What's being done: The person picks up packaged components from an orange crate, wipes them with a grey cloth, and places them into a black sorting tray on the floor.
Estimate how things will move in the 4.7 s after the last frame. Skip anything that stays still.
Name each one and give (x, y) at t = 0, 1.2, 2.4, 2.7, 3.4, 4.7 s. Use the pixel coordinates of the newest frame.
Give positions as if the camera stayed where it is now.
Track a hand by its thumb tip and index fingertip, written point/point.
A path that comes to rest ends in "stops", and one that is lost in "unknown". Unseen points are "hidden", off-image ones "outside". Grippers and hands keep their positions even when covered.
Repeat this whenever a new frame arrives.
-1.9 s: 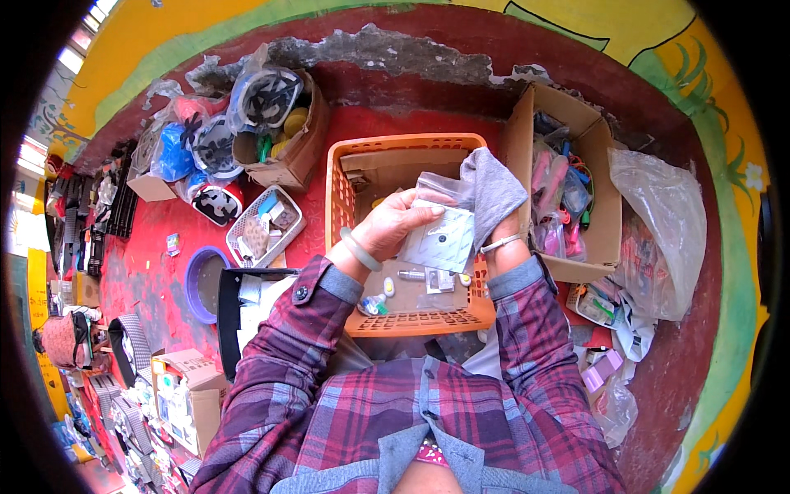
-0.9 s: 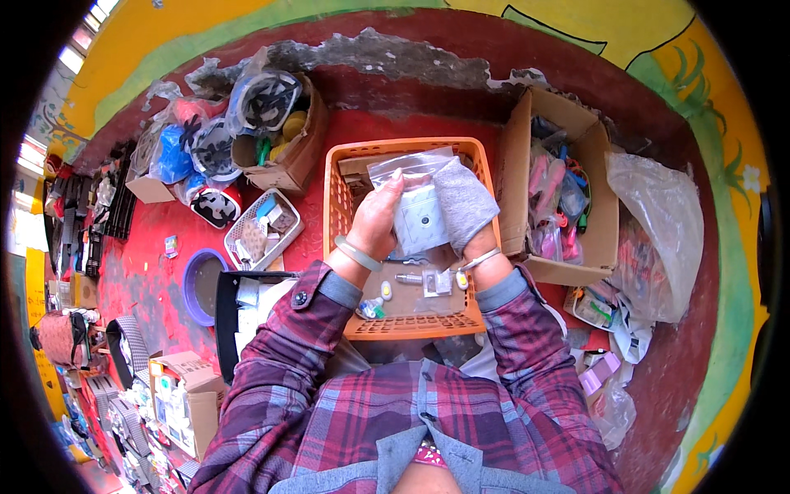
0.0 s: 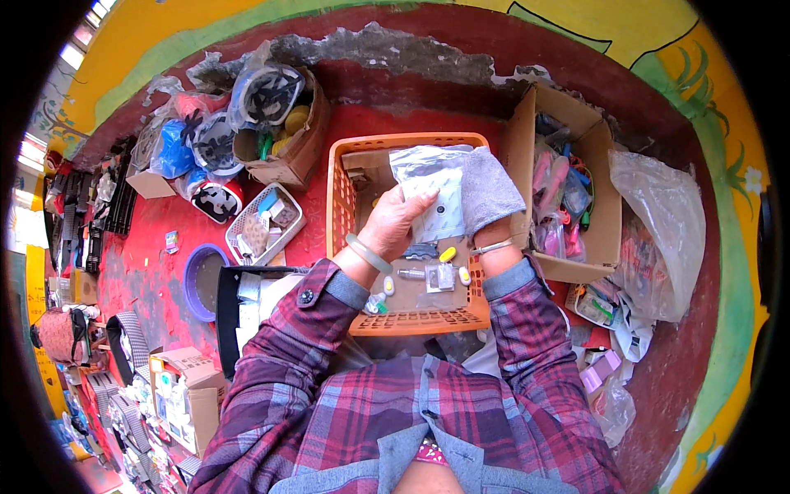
white square plate in clear zip bag: (436, 201) (417, 180) (421, 159) (461, 176) (442, 231) (419, 171)
grey cloth: (489, 191) (468, 199) (458, 209) (503, 188) (479, 195) (489, 194)
left hand: (432, 193)/(440, 178) (409, 172)/(414, 153) (415, 167)/(424, 148) (417, 177)/(429, 154) (450, 225)/(451, 201) (382, 157)/(415, 144)
right hand: (458, 184)/(459, 160) (432, 192)/(438, 171) (446, 162)/(430, 151) (470, 168)/(467, 167) (449, 189)/(441, 168) (461, 167)/(458, 155)

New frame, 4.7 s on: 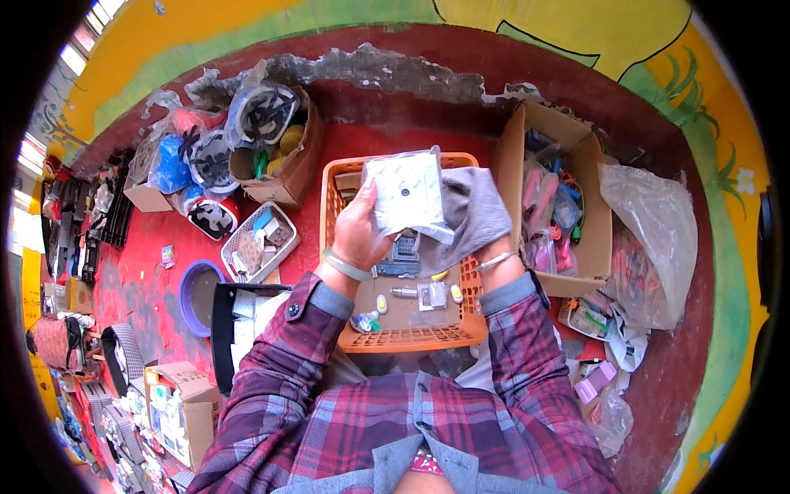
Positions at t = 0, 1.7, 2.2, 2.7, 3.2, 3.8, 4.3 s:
white square plate in clear zip bag: (406, 193) (414, 220) (402, 211) (408, 213) (388, 202) (409, 250) (400, 234)
grey cloth: (475, 212) (490, 209) (454, 217) (462, 221) (501, 187) (449, 227) (460, 228)
left hand: (370, 180)/(401, 167) (371, 184)/(390, 184) (358, 178)/(380, 180) (366, 183)/(385, 192) (359, 174)/(371, 178) (413, 207)/(413, 209) (389, 190)/(386, 194)
right hand: (447, 187)/(444, 175) (473, 186)/(473, 180) (427, 204)/(419, 187) (437, 201)/(437, 191) (482, 160)/(477, 155) (415, 220)/(408, 209) (424, 224)/(419, 211)

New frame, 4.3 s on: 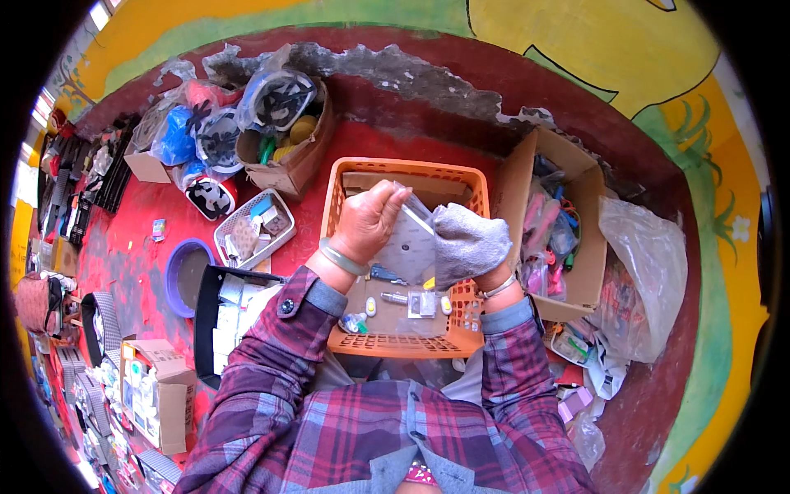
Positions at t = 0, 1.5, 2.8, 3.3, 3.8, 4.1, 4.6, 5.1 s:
white square plate in clear zip bag: (411, 241) (401, 194) (435, 223) (427, 216) (418, 208) (434, 224) (436, 233) (450, 233)
grey cloth: (470, 243) (450, 225) (488, 222) (459, 230) (507, 222) (477, 228) (484, 231) (504, 231)
left hand: (408, 196)/(403, 199) (381, 182)/(426, 182) (414, 208)/(443, 197) (445, 264)/(459, 251) (383, 196)/(411, 164) (416, 221)/(436, 185) (431, 213)/(443, 216) (431, 215)/(448, 215)
right hand: (436, 234)/(433, 221) (418, 231)/(427, 200) (494, 172)/(474, 182) (432, 218)/(430, 187) (496, 210)/(495, 200) (462, 190)/(463, 190) (474, 197)/(476, 201) (482, 197)/(483, 191)

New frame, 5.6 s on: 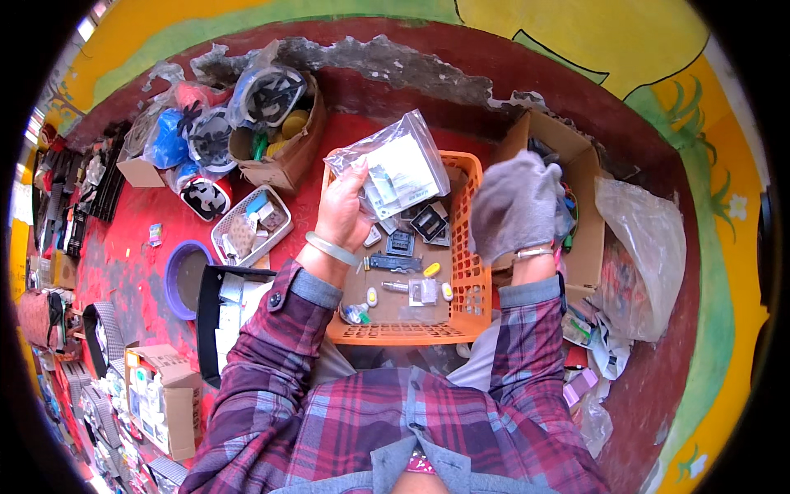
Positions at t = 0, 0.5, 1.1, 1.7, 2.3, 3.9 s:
white square plate in clear zip bag: (397, 170) (425, 193) (397, 171) (427, 185) (395, 163) (420, 209)
grey cloth: (513, 206) (479, 215) (517, 209) (480, 222) (495, 211) (453, 205)
left hand: (360, 160)/(378, 152) (401, 180)/(419, 175) (361, 162)/(372, 152) (397, 176)/(415, 168) (363, 165)/(379, 152) (435, 214)/(444, 194)
right hand: (517, 186)/(521, 188) (464, 186)/(464, 176) (496, 175)/(497, 173) (466, 200)/(472, 188) (477, 186)/(478, 186) (431, 203)/(433, 181)

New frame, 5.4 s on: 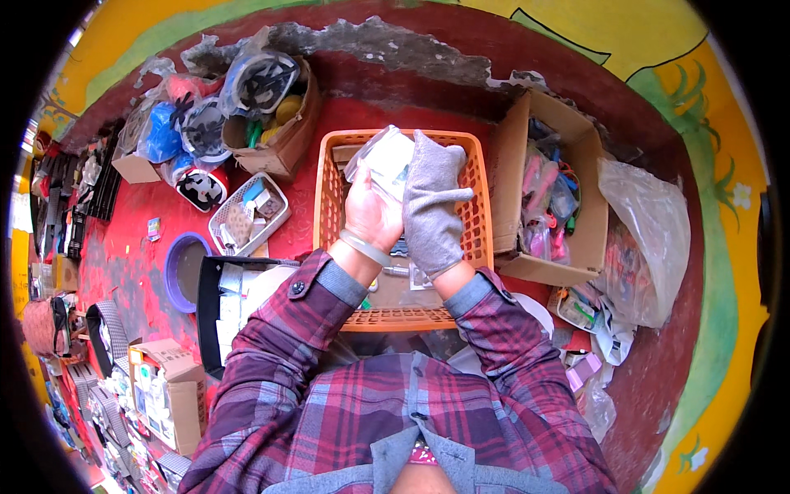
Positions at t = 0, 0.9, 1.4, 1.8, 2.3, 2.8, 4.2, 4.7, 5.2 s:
white square plate in clear zip bag: (388, 161) (409, 170) (428, 222) (424, 222) (424, 219) (427, 217) (358, 149) (412, 162) (425, 196)
grey cloth: (433, 201) (500, 182) (468, 201) (468, 203) (465, 203) (469, 203) (494, 195) (449, 210) (481, 205)
left hand: (362, 156)/(398, 137) (374, 141)/(403, 138) (424, 190)/(426, 191) (423, 192)/(422, 192) (419, 195)/(416, 194) (418, 193)/(418, 189) (327, 130)/(333, 127) (421, 182)/(424, 169) (405, 160)/(410, 165)
right hand: (409, 205)/(415, 181) (481, 177)/(479, 153) (437, 185)/(422, 163) (428, 196)/(409, 173) (425, 197)/(405, 172) (428, 194)/(417, 177) (466, 167)/(464, 151) (413, 186)/(413, 174) (449, 178)/(440, 173)

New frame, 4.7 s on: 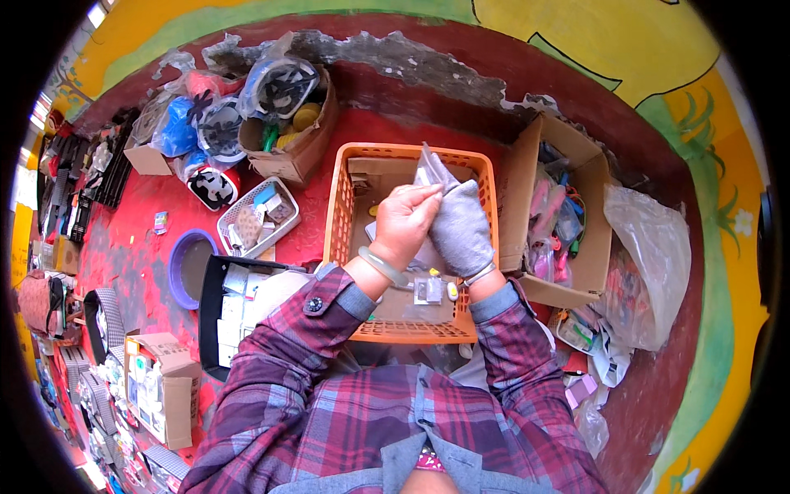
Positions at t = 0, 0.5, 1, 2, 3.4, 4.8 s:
white square plate in clear zip bag: (431, 179) (440, 213) (430, 208) (427, 242) (423, 220) (439, 213)
grey cloth: (462, 228) (492, 226) (497, 218) (491, 223) (493, 234) (479, 224)
left hand: (438, 200)/(441, 187) (425, 177)/(428, 182) (414, 173)/(426, 181) (434, 202)/(427, 208) (415, 179)/(417, 184) (436, 192)/(451, 191)
right hand: (429, 202)/(430, 191) (463, 197)/(455, 192) (486, 185)/(479, 182) (462, 233)/(446, 201) (459, 226)/(453, 212) (447, 209)/(456, 191)

